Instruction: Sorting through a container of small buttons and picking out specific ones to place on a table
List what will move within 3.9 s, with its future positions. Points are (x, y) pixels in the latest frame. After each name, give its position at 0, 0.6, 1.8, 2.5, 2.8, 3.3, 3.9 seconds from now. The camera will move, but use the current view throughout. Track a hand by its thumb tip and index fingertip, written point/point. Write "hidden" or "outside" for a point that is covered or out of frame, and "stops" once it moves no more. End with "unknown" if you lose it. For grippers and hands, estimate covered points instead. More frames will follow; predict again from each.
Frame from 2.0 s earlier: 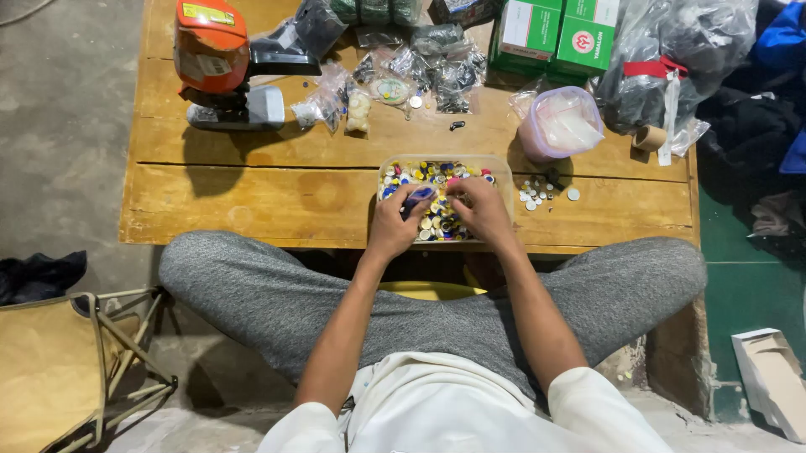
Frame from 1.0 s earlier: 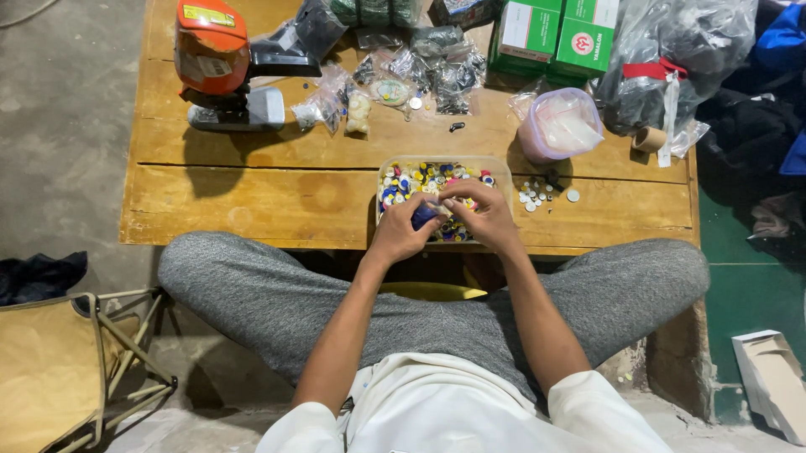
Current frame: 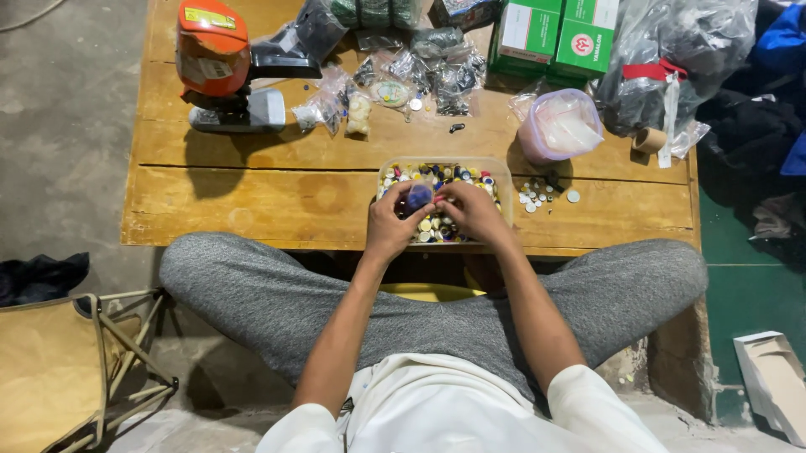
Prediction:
small clear plastic bag of blue buttons: (418, 196) (414, 193) (413, 196) (416, 204) (426, 210) (425, 206) (418, 201)
left hand: (434, 206)/(419, 182) (429, 206)/(415, 182) (429, 206)/(422, 191) (435, 204)/(426, 192) (444, 221)/(441, 199) (441, 217)/(438, 191) (438, 210)/(426, 183)
right hand: (439, 204)/(436, 194) (464, 175)/(457, 168) (454, 194)/(450, 173) (450, 193)/(450, 189) (444, 196)/(444, 188) (465, 182)/(459, 175) (441, 211)/(437, 197)

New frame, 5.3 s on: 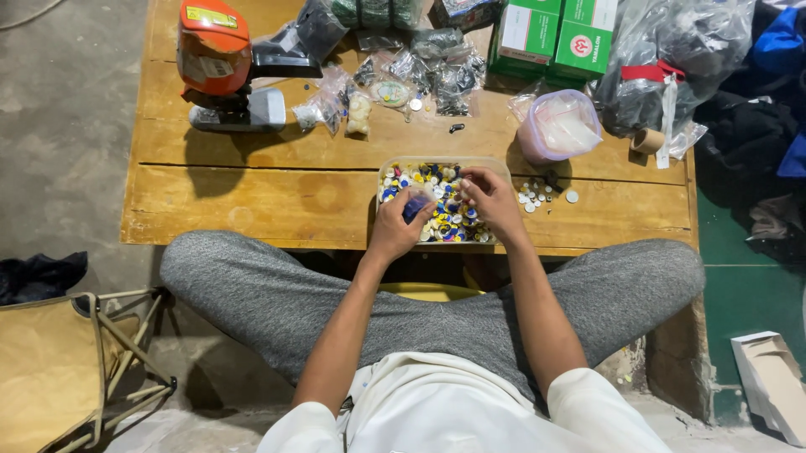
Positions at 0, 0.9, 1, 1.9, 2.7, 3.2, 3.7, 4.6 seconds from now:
left hand: (439, 207)/(428, 202) (439, 206)/(429, 203) (439, 208)/(429, 204) (431, 200)/(425, 198) (442, 215)/(435, 197) (433, 203)/(425, 184) (425, 201)/(416, 181) (424, 197)/(416, 182)
right hand: (462, 186)/(460, 173) (474, 174)/(465, 165) (471, 178)/(465, 165) (448, 193)/(446, 189) (458, 188)/(448, 180) (438, 219)/(434, 203) (457, 193)/(446, 174) (470, 198)/(455, 168)

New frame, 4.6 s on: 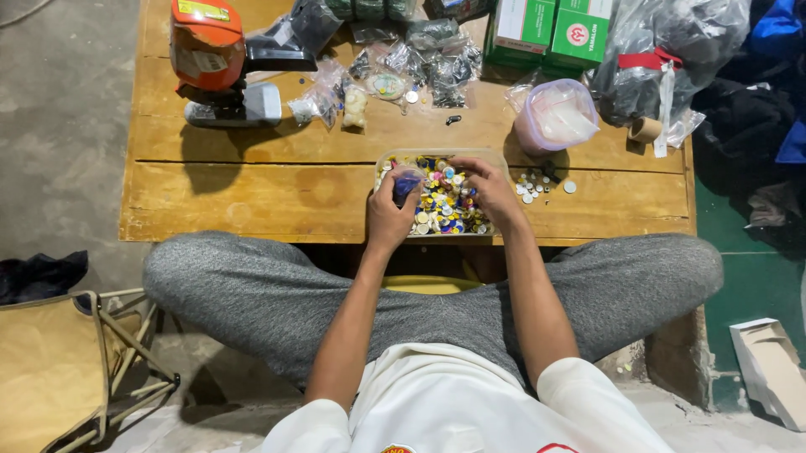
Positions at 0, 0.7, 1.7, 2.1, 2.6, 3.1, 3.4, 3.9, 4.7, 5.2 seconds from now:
small clear plastic bag of blue buttons: (405, 184) (409, 188) (426, 203) (424, 201) (416, 192) stops
left hand: (421, 189)/(413, 173) (428, 190)/(417, 178) (447, 212)/(436, 193) (446, 213)/(435, 189) (434, 201)/(421, 185) (439, 198)/(425, 182) (440, 198)/(427, 183) (436, 202)/(432, 185) (440, 211)/(434, 188) (440, 201)/(424, 177)
right hand: (467, 189)/(452, 159) (456, 185)/(451, 172) (444, 190)/(442, 178) (451, 186)/(446, 175) (464, 203)/(459, 194) (457, 193)/(453, 180) (469, 183)/(459, 172) (462, 191)/(458, 181) (464, 187)/(463, 175) (452, 195)/(448, 185)

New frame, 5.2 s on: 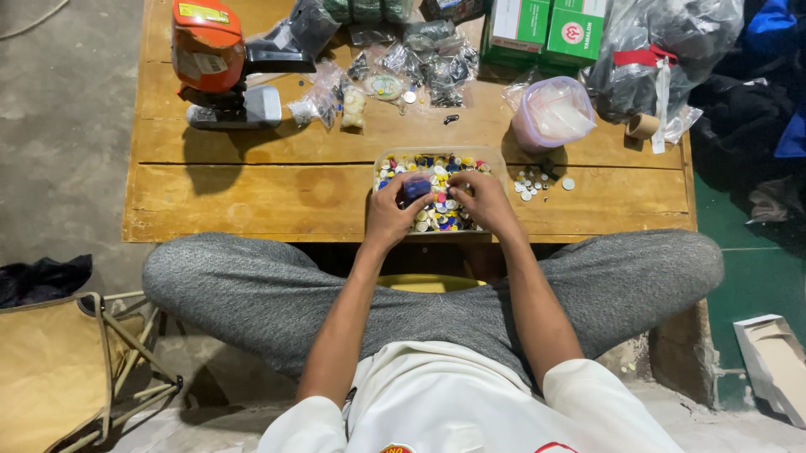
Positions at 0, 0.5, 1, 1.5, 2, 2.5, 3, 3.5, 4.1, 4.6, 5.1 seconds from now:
left hand: (438, 197)/(423, 173) (436, 196)/(418, 175) (440, 201)/(423, 183) (440, 195)/(431, 183) (437, 196)/(429, 186) (440, 196)/(434, 186) (440, 195)/(434, 187) (440, 197)/(434, 189) (440, 197)/(435, 189) (438, 193)/(427, 189) (430, 188)/(426, 189)
right hand: (451, 192)/(447, 182) (446, 192)/(448, 172) (453, 182)/(455, 168) (455, 181)/(454, 174) (453, 182)/(461, 183) (461, 174)/(461, 176) (456, 178)/(458, 165) stops

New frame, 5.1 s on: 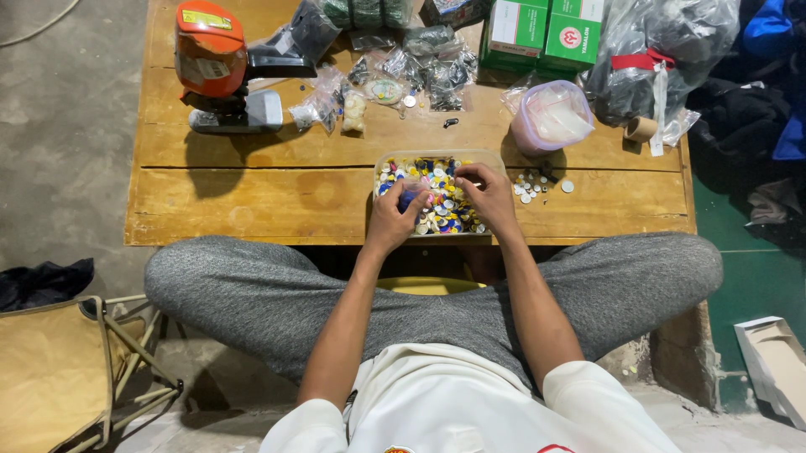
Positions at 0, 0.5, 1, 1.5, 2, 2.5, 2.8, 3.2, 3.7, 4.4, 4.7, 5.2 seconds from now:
left hand: (428, 191)/(424, 192) (427, 190)/(425, 193) (428, 191)/(425, 195) (427, 190)/(426, 195) (426, 189)/(424, 193) (432, 195)/(425, 188) (429, 197)/(413, 173) (427, 197)/(413, 174) (419, 194)/(410, 170) (430, 196)/(418, 177) (437, 209)/(432, 186) (435, 210)/(433, 190)
right hand: (456, 181)/(455, 170) (459, 180)/(455, 172) (459, 180)/(455, 172) (460, 179)/(456, 172) (458, 178)/(456, 170) (468, 174)/(465, 160) (472, 174)/(469, 158) (463, 175)/(454, 162) (457, 173)/(453, 167) (452, 170)/(451, 162) (442, 179)/(442, 172) (442, 185)/(436, 181)

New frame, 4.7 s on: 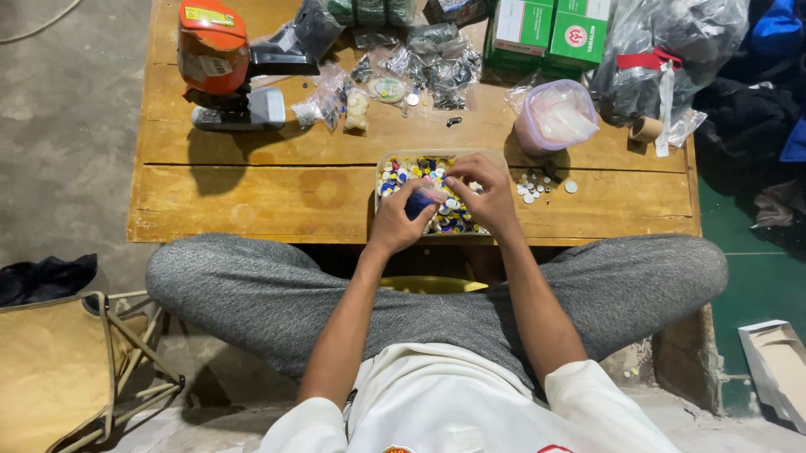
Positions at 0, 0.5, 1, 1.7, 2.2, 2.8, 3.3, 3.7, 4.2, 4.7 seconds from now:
left hand: (439, 209)/(433, 186) (437, 210)/(435, 190) (439, 207)/(434, 189) (439, 205)/(432, 190) (441, 201)/(427, 201) (439, 202)/(427, 198) (440, 201)/(424, 202) (443, 200)/(422, 203) (440, 202)/(428, 199) (431, 201)/(415, 177)
right hand: (444, 179)/(444, 172) (443, 185)/(437, 181) (456, 176)/(450, 170) (455, 178)/(450, 171) (441, 200)/(436, 187) (444, 196)/(441, 186) (444, 196)/(441, 186) (444, 196)/(441, 186) (443, 194)/(441, 186) (458, 180)/(454, 170)

